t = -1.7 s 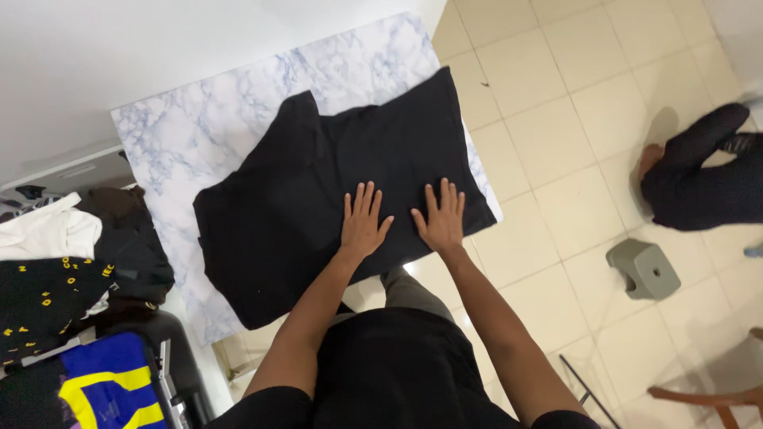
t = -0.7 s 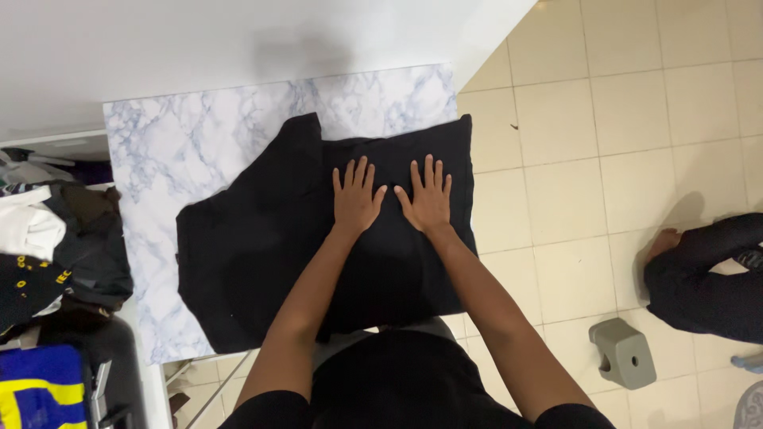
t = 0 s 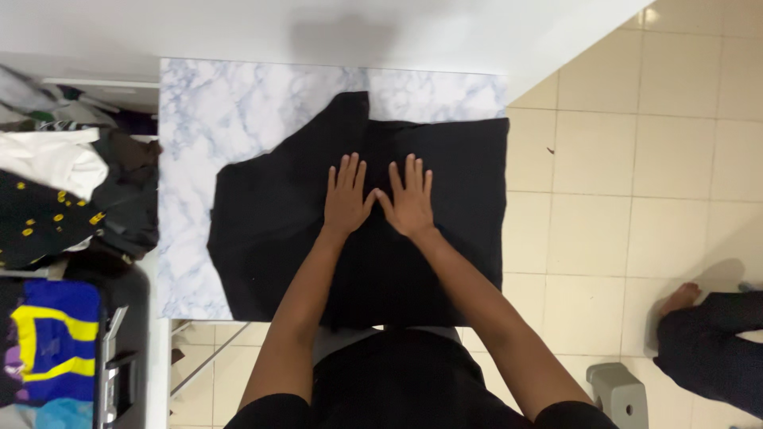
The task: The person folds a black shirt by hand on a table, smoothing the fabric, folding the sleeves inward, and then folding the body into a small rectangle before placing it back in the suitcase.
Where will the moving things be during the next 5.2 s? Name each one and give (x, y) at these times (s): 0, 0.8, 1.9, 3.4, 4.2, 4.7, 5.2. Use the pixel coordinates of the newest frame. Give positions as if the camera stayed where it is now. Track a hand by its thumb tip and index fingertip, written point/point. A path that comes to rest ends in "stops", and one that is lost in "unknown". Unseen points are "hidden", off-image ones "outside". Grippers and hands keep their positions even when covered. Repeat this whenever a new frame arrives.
black t-shirt: (361, 218) (354, 214) (351, 201) (346, 185) (357, 199) stops
left hand: (377, 190)/(363, 161) (319, 158)/(318, 148) (293, 173)/(272, 145) (360, 198)/(357, 172) (459, 293)/(460, 251) (426, 263)/(411, 225) (367, 271)/(350, 236)
right hand: (379, 191)/(397, 162) (322, 182)/(346, 156) (299, 184)/(320, 146) (368, 186)/(390, 161) (451, 193)/(487, 174) (433, 225)/(459, 194) (401, 231)/(423, 204)

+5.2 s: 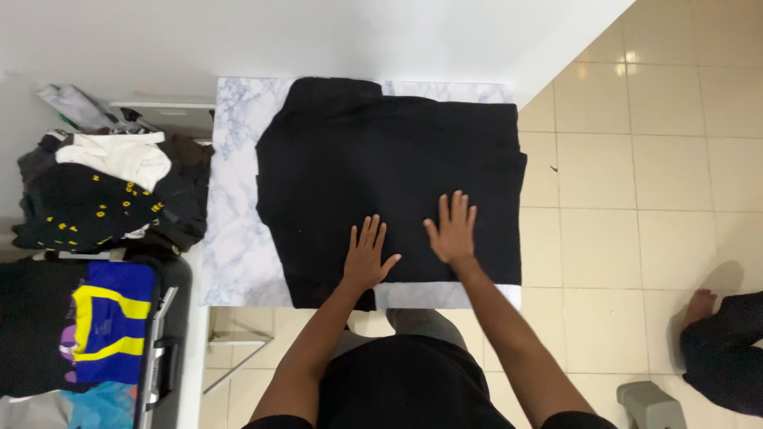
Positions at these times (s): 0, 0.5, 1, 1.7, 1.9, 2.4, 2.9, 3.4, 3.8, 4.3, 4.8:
black t-shirt: (389, 191) (390, 190) (381, 200) (376, 206) (377, 203) (383, 200) (380, 182) (391, 178) stops
left hand: (399, 258)/(383, 225) (350, 286)/(334, 255) (327, 319)/(318, 287) (304, 327)/(310, 311) (305, 316)/(310, 306) (301, 302)/(303, 296) (296, 241)/(296, 237) (313, 236)/(307, 229) (315, 241)/(313, 231) (317, 267)/(312, 241) (314, 254)/(316, 249)
right hand: (429, 221)/(448, 196) (356, 280)/(373, 254) (350, 315)/(365, 291) (362, 326)/(365, 305) (373, 314)/(369, 299) (368, 308)/(368, 305) (368, 241)/(373, 238) (383, 222)/(382, 224) (369, 230)/(380, 235) (373, 231)/(384, 241) (375, 258)/(375, 259)

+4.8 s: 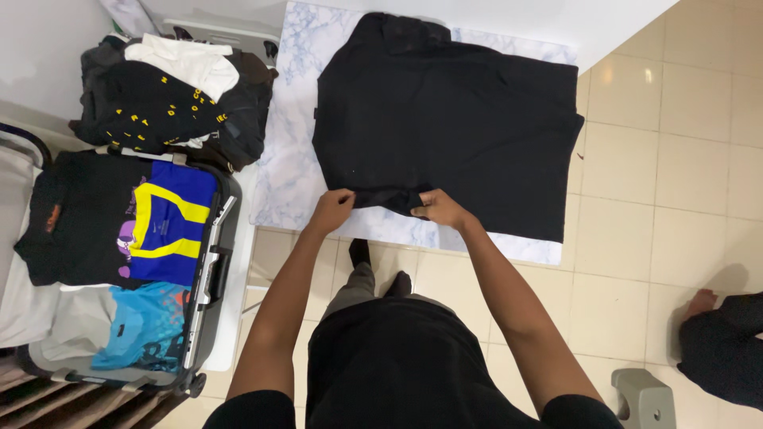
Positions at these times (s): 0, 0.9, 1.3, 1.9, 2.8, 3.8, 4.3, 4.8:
black t-shirt: (444, 127) (446, 133) (446, 127) (443, 115) (436, 102) (418, 118) (419, 124) (420, 130)
left hand: (353, 198)/(354, 194) (345, 226)/(336, 194) (346, 198)/(341, 191) (341, 139)/(336, 138) (353, 131)/(333, 107) (412, 172)/(417, 153) (427, 202)/(428, 191) (439, 204)/(438, 189)
right hand: (413, 210)/(412, 211) (416, 229)/(422, 207) (426, 205)/(425, 197) (428, 150)/(435, 152) (411, 119)/(438, 89) (418, 182)/(431, 168) (471, 218)/(472, 207) (518, 233)/(521, 223)

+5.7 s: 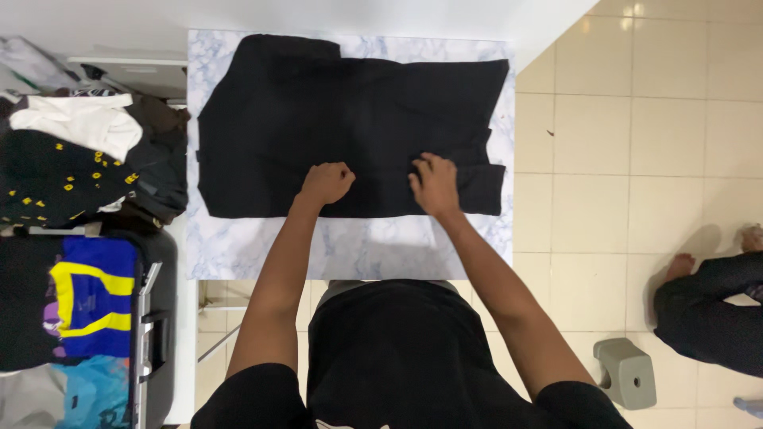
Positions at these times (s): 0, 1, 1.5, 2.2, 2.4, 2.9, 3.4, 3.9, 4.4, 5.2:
black t-shirt: (348, 133) (333, 120) (335, 118) (336, 121) (341, 122) (349, 127) (348, 130) (350, 130) (345, 130) (338, 129)
left hand: (352, 175)/(346, 175) (230, 155)/(224, 154) (230, 159)/(223, 167) (271, 179)/(250, 154) (279, 172)/(254, 151) (345, 183)/(334, 162) (405, 188)/(393, 159) (410, 195)/(394, 166) (265, 168)/(246, 154) (227, 163)/(221, 165)
right hand: (414, 175)/(418, 161) (314, 157)/(317, 154) (274, 181)/(271, 158) (280, 194)/(285, 159) (308, 191)/(318, 157) (379, 190)/(392, 160) (428, 185)/(447, 159) (433, 192)/(448, 163) (333, 177)/(334, 157) (274, 152)/(277, 149)

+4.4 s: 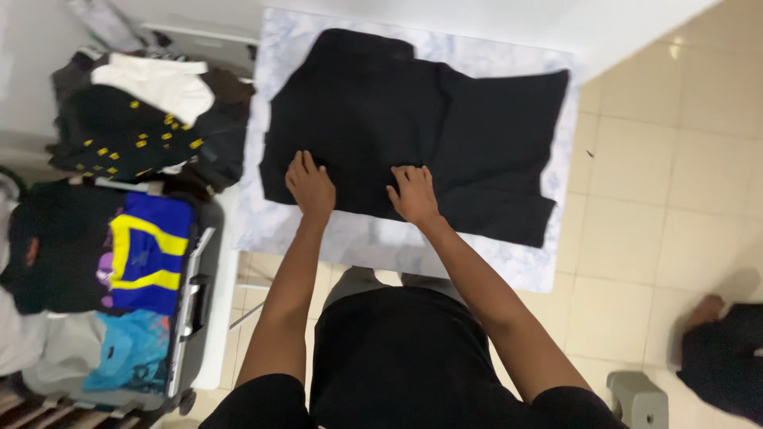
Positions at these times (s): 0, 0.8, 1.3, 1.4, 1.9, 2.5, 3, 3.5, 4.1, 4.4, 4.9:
black t-shirt: (408, 141) (401, 139) (401, 140) (402, 144) (395, 147) (391, 153) (389, 144) (397, 155) (392, 156) (389, 137) (389, 138)
left hand: (323, 167)/(307, 152) (288, 157)/(281, 159) (334, 179)/(318, 155) (334, 185)/(317, 160) (333, 141)/(323, 127) (339, 82)/(335, 88) (342, 84)/(355, 107) (327, 121)/(311, 122) (346, 93)/(346, 77) (333, 55)/(336, 57) (322, 58)/(309, 51)
right hand: (390, 185)/(394, 165) (334, 153)/(337, 150) (338, 181)/(352, 149) (336, 187)/(349, 154) (367, 136)/(378, 108) (379, 100)/(385, 78) (357, 97)/(356, 85) (360, 140)/(359, 131) (407, 107)/(411, 82) (403, 87)/(415, 53) (385, 79)/(388, 55)

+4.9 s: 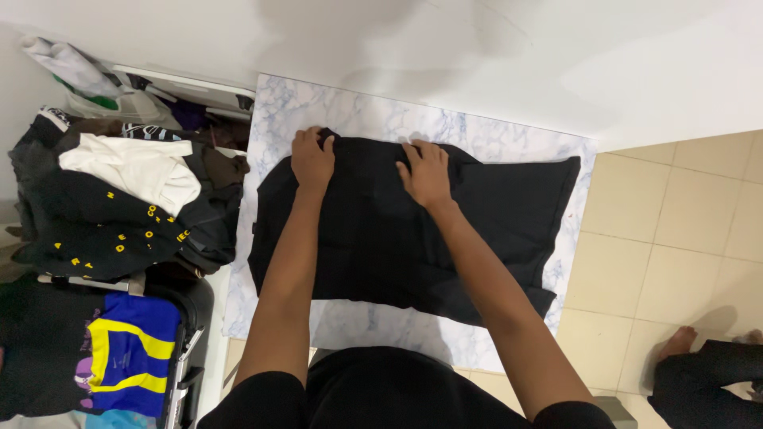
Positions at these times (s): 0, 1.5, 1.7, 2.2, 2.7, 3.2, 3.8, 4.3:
black t-shirt: (403, 226) (399, 221) (401, 223) (406, 242) (410, 242) (407, 245) (406, 253) (407, 267)
left hand: (332, 137)/(318, 128) (330, 135)/(332, 113) (328, 136)/(331, 130) (320, 189)/(321, 183) (331, 210)/(321, 203) (305, 177)/(299, 181) (304, 185)/(288, 178) (357, 224)/(338, 202)
right hand: (401, 166)/(405, 141) (404, 159)/(415, 134) (411, 166)/(413, 155) (415, 203)/(417, 185) (417, 221)/(419, 207) (399, 219)/(400, 212) (402, 240)/(400, 222) (416, 272)/(425, 251)

